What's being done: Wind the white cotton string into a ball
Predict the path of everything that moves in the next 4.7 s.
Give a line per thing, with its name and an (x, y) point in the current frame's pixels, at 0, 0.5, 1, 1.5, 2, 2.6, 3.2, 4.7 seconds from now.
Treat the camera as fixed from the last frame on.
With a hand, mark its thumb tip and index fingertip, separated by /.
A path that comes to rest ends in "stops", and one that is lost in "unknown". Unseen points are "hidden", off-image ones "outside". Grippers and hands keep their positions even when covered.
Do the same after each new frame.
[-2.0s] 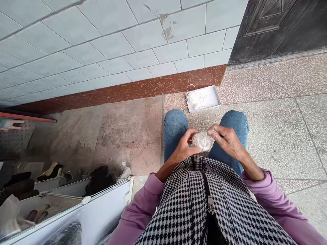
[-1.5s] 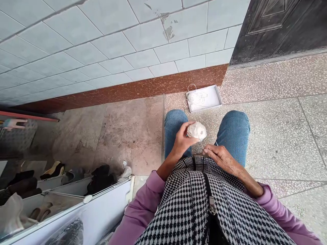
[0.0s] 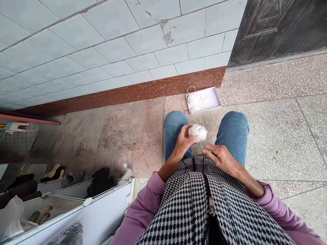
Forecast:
large white string ball: (198, 133) (208, 141) (200, 133) (208, 146) (188, 127) (191, 131) (190, 132) (188, 130)
left hand: (200, 136)/(193, 126) (203, 140)/(208, 134) (197, 133)/(202, 127) (204, 148)/(209, 136) (189, 131)/(185, 120) (189, 136)/(190, 123) (185, 135)/(189, 125) (181, 134)/(187, 120)
right hand: (202, 150)/(208, 158) (210, 129)/(214, 137) (205, 136)/(208, 143) (209, 131)/(212, 138) (199, 142)/(205, 150) (198, 145)/(203, 153) (200, 144)/(205, 152) (228, 120)/(228, 119)

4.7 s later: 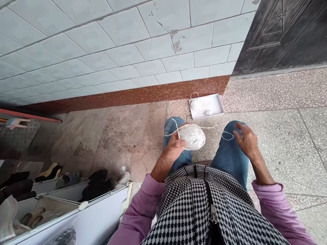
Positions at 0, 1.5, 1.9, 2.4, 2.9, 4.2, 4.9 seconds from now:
large white string ball: (192, 137) (211, 134) (208, 138) (208, 121) (209, 149) (169, 133) (176, 114)
left hand: (186, 141)/(191, 127) (216, 140)/(214, 123) (213, 144)/(211, 128) (211, 129)/(202, 112) (205, 152)/(210, 139) (155, 138)/(174, 119) (166, 118)/(176, 104)
right hand: (232, 129)/(232, 127) (221, 121)/(209, 119) (221, 131)/(219, 134) (208, 138)/(210, 147) (216, 135)/(217, 143) (216, 146)/(218, 150) (281, 114)/(275, 120)

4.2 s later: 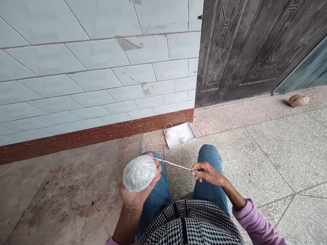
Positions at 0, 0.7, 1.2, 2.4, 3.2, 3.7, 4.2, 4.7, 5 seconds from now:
large white string ball: (139, 173) (146, 151) (199, 175) (112, 150) (188, 179) (173, 178) (170, 168) (192, 188) (168, 172)
left hand: (122, 183)/(146, 155) (135, 158)/(146, 141) (194, 179)/(199, 163) (104, 155)/(116, 138) (188, 181)/(189, 167) (170, 174)/(174, 167) (168, 167)/(170, 162) (190, 182)/(192, 176) (161, 168)/(171, 165)
right hand: (190, 174)/(194, 177) (229, 135)/(229, 139) (211, 160)/(204, 161) (236, 171)/(235, 175) (228, 156)/(222, 153) (182, 180)/(185, 188) (182, 183)/(182, 190) (199, 171)/(199, 179) (184, 168)/(186, 176)

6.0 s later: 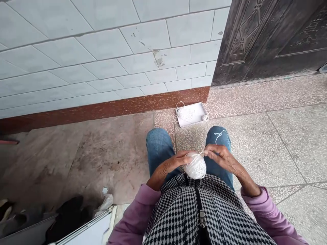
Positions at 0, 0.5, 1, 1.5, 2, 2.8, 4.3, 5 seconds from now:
large white string ball: (185, 143) (186, 145) (186, 160) (192, 170) (186, 154) (186, 186) (178, 164) (180, 159)
right hand: (203, 151)/(205, 158) (194, 164)/(199, 171) (196, 152)/(199, 161) (200, 148)/(205, 154) (208, 146)/(205, 152) (212, 111)/(217, 116) (188, 156)/(195, 160) (194, 152)/(190, 146)

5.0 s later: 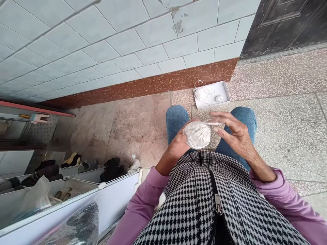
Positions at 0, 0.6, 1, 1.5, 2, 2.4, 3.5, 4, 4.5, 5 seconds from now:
large white string ball: (197, 135) (183, 129) (178, 129) (192, 137) (199, 143) (195, 133) (195, 129) (193, 125) (194, 142) (198, 125)
left hand: (188, 133)/(197, 121) (187, 139)/(182, 116) (182, 139)/(179, 119) (191, 152)/(194, 123) (196, 155)/(202, 127) (192, 144)/(194, 122) (192, 140)/(194, 117) (194, 134)/(192, 115) (192, 150)/(198, 133) (201, 133)/(194, 116)
right hand: (213, 128)/(210, 122) (250, 119)/(245, 114) (293, 118)/(287, 114) (202, 136)/(197, 128) (226, 115)/(227, 124) (281, 113)/(282, 121) (204, 134)/(200, 128) (221, 136)/(215, 128) (255, 101)/(252, 109) (206, 149)/(209, 158)

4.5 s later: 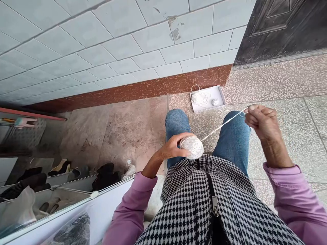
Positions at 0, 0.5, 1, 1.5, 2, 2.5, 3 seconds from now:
large white string ball: (192, 147) (196, 129) (198, 128) (191, 134) (193, 140) (197, 149) (196, 141)
left hand: (190, 155)/(195, 137) (199, 138)/(192, 121) (200, 138)/(195, 119) (189, 140)/(190, 126) (191, 149)/(192, 130) (190, 158)/(198, 138) (195, 149)/(195, 132)
right hand: (250, 107)/(247, 114) (204, 154)/(206, 163) (202, 152)/(207, 160) unknown

